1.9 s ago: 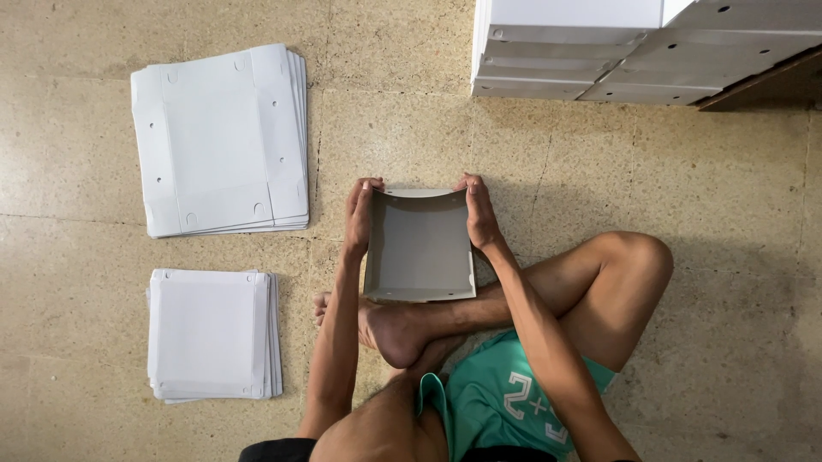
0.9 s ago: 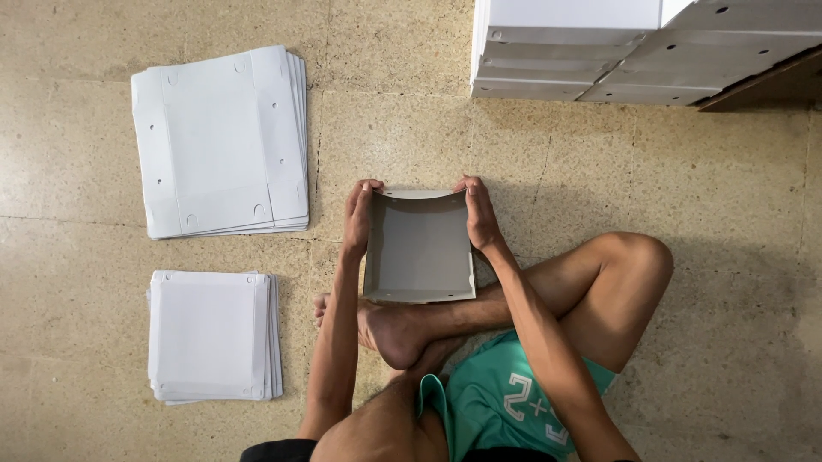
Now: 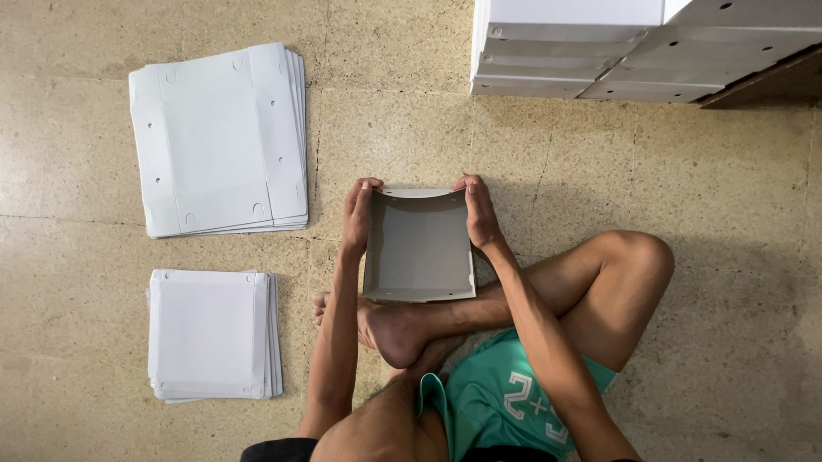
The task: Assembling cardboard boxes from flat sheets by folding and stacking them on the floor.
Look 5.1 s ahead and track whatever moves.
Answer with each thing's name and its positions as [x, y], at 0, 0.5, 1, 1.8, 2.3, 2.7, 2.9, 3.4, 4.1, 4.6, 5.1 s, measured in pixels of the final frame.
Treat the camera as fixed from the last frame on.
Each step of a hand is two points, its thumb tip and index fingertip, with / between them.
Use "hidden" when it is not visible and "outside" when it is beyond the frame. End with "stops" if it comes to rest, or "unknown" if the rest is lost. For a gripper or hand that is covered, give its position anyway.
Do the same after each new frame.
open cardboard box with gray interior: [420, 245] [420, 245] [419, 245] [419, 245] [418, 245] [420, 241] [417, 229] [438, 225] [451, 191] stops
left hand: [366, 182]/[384, 185] [366, 183]/[384, 185] [366, 183]/[383, 185] [366, 183]/[383, 185] [367, 183]/[383, 185] [366, 179]/[384, 179] [375, 161]/[379, 155] [359, 211]/[319, 201] [437, 256]/[396, 205] [409, 251]/[400, 214] [409, 248]/[400, 217]
right hand: [471, 183]/[453, 191] [471, 184]/[453, 191] [470, 184]/[453, 191] [470, 185]/[454, 192] [471, 185]/[455, 194] [473, 183]/[455, 185] [479, 183]/[461, 178] [513, 191]/[506, 183] [486, 246]/[495, 217] stops

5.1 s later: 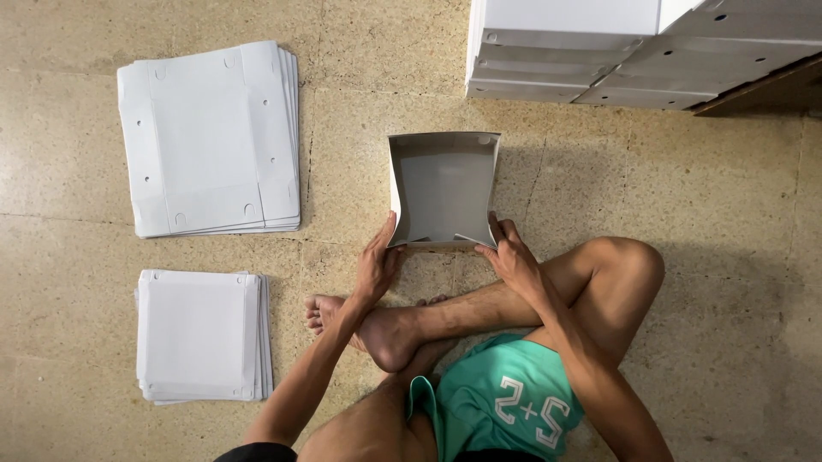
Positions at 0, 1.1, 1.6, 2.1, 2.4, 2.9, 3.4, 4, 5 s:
open cardboard box with gray interior: [443, 191] [446, 181] [421, 180] [422, 178] [426, 175] [427, 174] [426, 173] [416, 171] [445, 197]
left hand: [403, 247]/[394, 216] [380, 228]/[353, 204] [366, 232]/[354, 201] [392, 236]/[364, 201] [398, 239]/[376, 196] [395, 236]/[384, 198] [394, 232]/[385, 198] [365, 225]/[325, 209] [417, 260]/[390, 203]
right hand: [475, 249]/[491, 215] [470, 253]/[487, 230] [484, 246]/[490, 246] [472, 228]/[488, 188] [480, 223]/[488, 192] [480, 219]/[481, 191] [482, 217]/[478, 191] [455, 240]/[459, 219] [465, 252]/[500, 199]

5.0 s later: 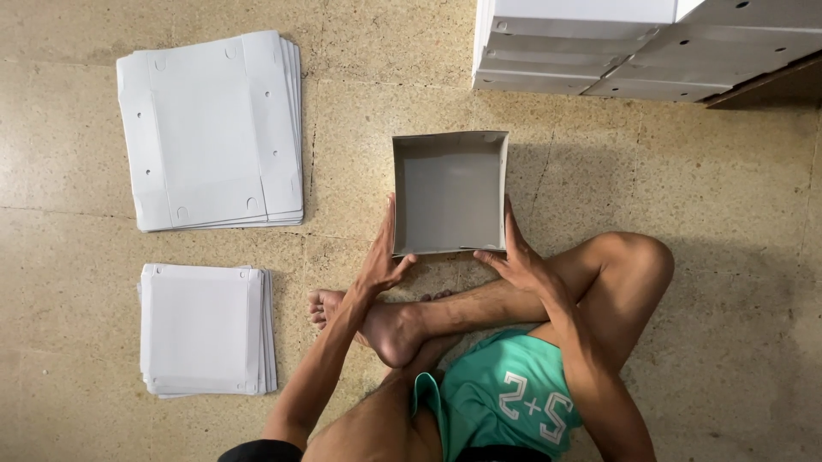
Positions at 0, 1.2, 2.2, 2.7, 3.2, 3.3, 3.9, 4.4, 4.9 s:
left hand: [420, 258]/[393, 199] [416, 249]/[393, 196] [413, 239]/[398, 198] stops
right hand: [470, 250]/[505, 196] [473, 238]/[499, 193] [480, 232]/[496, 195] stops

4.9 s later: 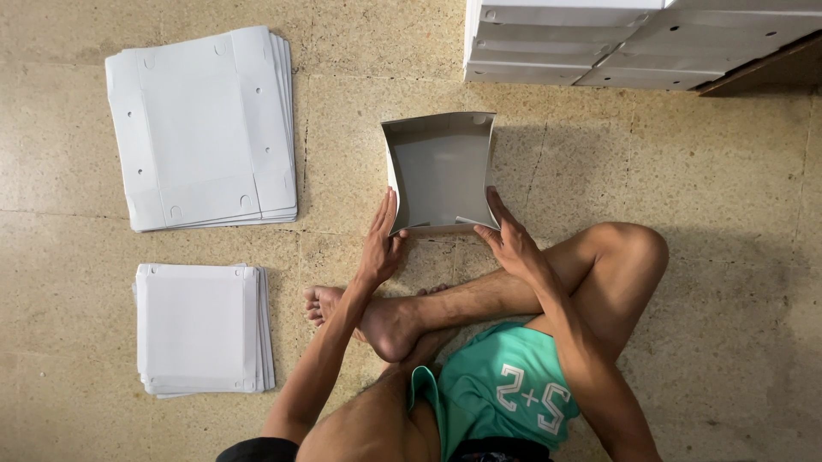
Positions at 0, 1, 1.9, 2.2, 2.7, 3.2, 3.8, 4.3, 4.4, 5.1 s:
open cardboard box with gray interior: [441, 173] [441, 173] [422, 154] [405, 153] [443, 174] [443, 172] [393, 160] [444, 177] stops
left hand: [409, 232]/[394, 192] [408, 231]/[395, 193] [377, 213]/[343, 188] [374, 211]/[348, 179] [401, 230]/[387, 189] [399, 224]/[393, 188] [377, 211]/[325, 196] [388, 216]/[363, 183] [392, 218]/[369, 184] [410, 230]/[401, 191]
right hand: [474, 226]/[489, 187] [474, 225]/[489, 188] [450, 250]/[459, 237] [473, 223]/[485, 222] [467, 229]/[499, 183] [472, 227]/[489, 187] [453, 249]/[467, 246] [470, 232]/[485, 212] [471, 231]/[487, 208] [477, 225]/[492, 184]

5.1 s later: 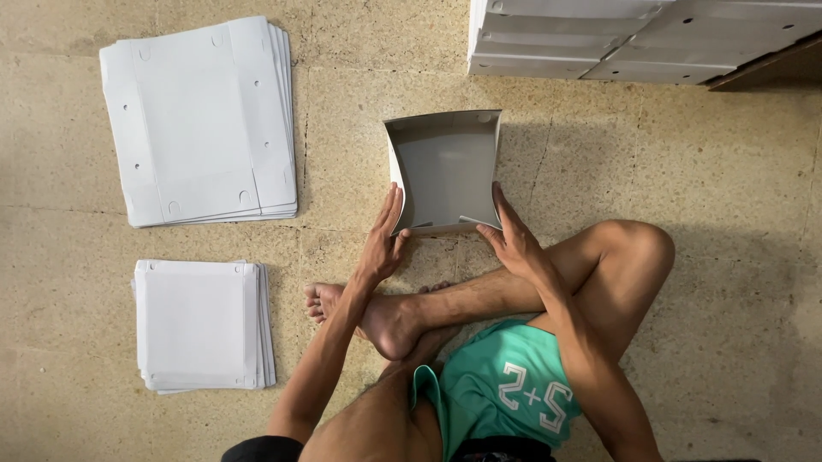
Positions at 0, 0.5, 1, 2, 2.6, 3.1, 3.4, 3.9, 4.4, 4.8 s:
open cardboard box with gray interior: [446, 172] [445, 171] [441, 165] [435, 170] [423, 182] stops
left hand: [410, 229]/[401, 190] [407, 229]/[395, 189] [381, 218]/[383, 187] [366, 217]/[371, 194] [364, 243]/[358, 220] [305, 372]/[287, 359] [270, 384]/[234, 385] [274, 365]/[240, 365] stops
right hand: [479, 226]/[494, 183] [475, 225]/[494, 182] [484, 214]/[497, 175] [500, 205]/[510, 170] [517, 195]/[525, 170] [468, 195]/[480, 164] [350, 233]/[343, 202] [263, 281]/[260, 245] [266, 272]/[259, 243] [262, 270]/[253, 244]

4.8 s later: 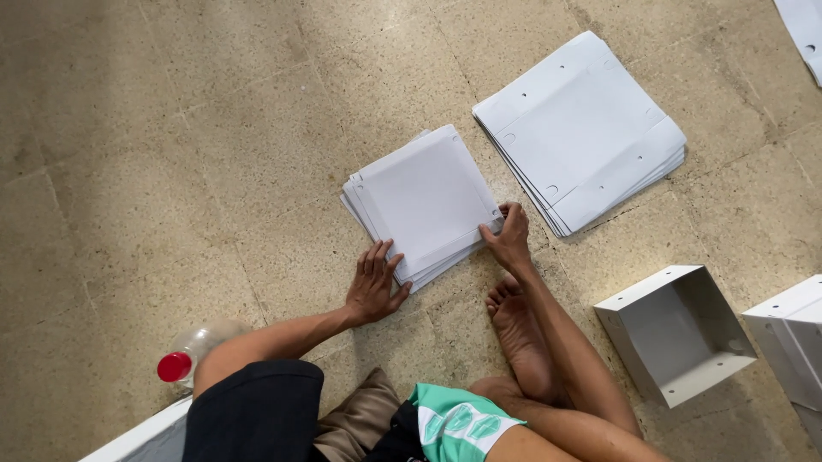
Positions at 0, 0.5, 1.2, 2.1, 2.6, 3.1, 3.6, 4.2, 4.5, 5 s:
open cardboard box with gray interior: [674, 334] [674, 334] [674, 334] [674, 334] [674, 334] [685, 323] [705, 272] [756, 266] [780, 271] [780, 271]
small white and gray cardboard lid sheet: [426, 200] [431, 198] [500, 163] [805, 401] outside outside [779, 417] [651, 391] [631, 358] [643, 351]
left hand: [408, 283]/[401, 257] [408, 285]/[401, 258] [407, 283]/[402, 253] [469, 280]/[460, 255] [614, 347]/[618, 337] [614, 316]/[621, 311] [630, 276]/[633, 271] [678, 258]/[684, 258] [692, 255]/[715, 237] [590, 307]/[593, 280]
right hand: [480, 226]/[500, 209] [489, 206]/[498, 194] [560, 198]/[560, 183] outside outside outside [714, 432]/[727, 426] [585, 374]/[586, 367] [557, 354]/[569, 335] [620, 363]/[629, 360]

